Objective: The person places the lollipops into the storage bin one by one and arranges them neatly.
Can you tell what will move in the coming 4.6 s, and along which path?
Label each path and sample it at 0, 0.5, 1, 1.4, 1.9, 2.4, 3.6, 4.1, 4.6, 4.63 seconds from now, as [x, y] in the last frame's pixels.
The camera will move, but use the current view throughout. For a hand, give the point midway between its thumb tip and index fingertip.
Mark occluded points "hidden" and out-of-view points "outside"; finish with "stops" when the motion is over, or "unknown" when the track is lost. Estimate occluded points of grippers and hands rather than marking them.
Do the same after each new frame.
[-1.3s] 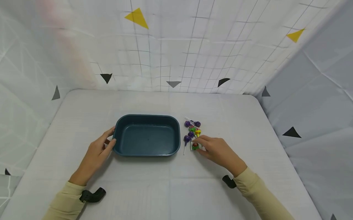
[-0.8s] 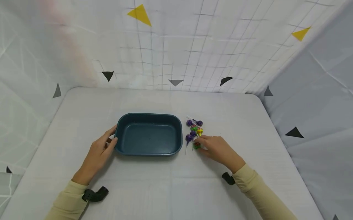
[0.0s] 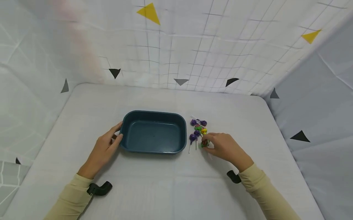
green and red lollipop: [205, 145] [201, 142] [194, 138] [188, 133] [177, 129] [168, 127] [155, 126] [152, 125] [146, 124] [146, 124]
right hand: [207, 147] [203, 142] [197, 137] [190, 132] [180, 129] [171, 127] [159, 125] [155, 124] [150, 123] [149, 123]

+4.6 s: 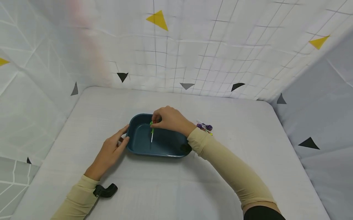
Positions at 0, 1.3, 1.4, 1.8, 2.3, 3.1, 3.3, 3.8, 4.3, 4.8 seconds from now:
green and red lollipop: [152, 126] [141, 130] [141, 130] [138, 131] stops
right hand: [155, 126] [144, 129] [143, 129] [141, 130] [139, 130] [138, 130] [139, 131] [139, 130] [139, 131] [141, 128]

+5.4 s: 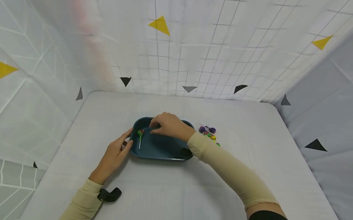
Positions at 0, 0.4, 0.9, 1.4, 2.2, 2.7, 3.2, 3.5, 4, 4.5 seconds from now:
right hand: [154, 131] [166, 131] [181, 129] [200, 126] [210, 134] stops

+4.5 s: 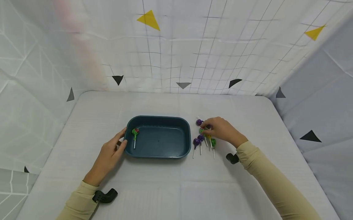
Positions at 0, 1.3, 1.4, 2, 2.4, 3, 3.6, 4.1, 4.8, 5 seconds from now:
green and red lollipop: [202, 133] [201, 128] [200, 128] [196, 125] [190, 125] [181, 125] [175, 126] [169, 128] [161, 128] [160, 127]
right hand: [205, 131] [204, 127] [203, 126] [198, 124] [193, 124] [185, 125] [177, 125] [171, 128] [164, 127] [163, 126]

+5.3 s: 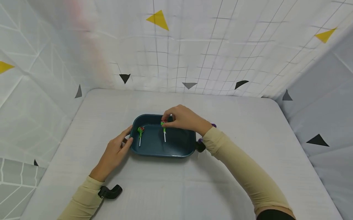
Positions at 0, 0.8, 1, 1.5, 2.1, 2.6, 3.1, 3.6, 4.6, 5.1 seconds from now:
green and red lollipop: [164, 125] [157, 127] [156, 127] [153, 128] [150, 129] [148, 131] stops
right hand: [166, 125] [160, 126] [159, 127] [155, 128] [153, 128] [150, 129] [149, 130] [149, 131] [144, 130] [151, 125]

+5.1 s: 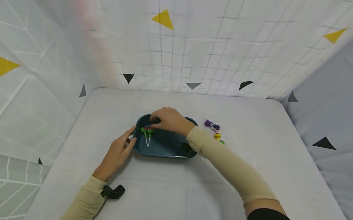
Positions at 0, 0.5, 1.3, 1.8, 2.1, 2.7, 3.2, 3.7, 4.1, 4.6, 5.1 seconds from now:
green lollipop: [222, 142] [222, 142] [222, 142] [222, 142] [222, 142] [223, 146] [223, 146] [224, 146] [226, 143] [223, 139] [216, 136]
right hand: [154, 125] [176, 126] [211, 130] [223, 138] [227, 141] [226, 145] [225, 145] [226, 145] [228, 142] [226, 139] [218, 136]

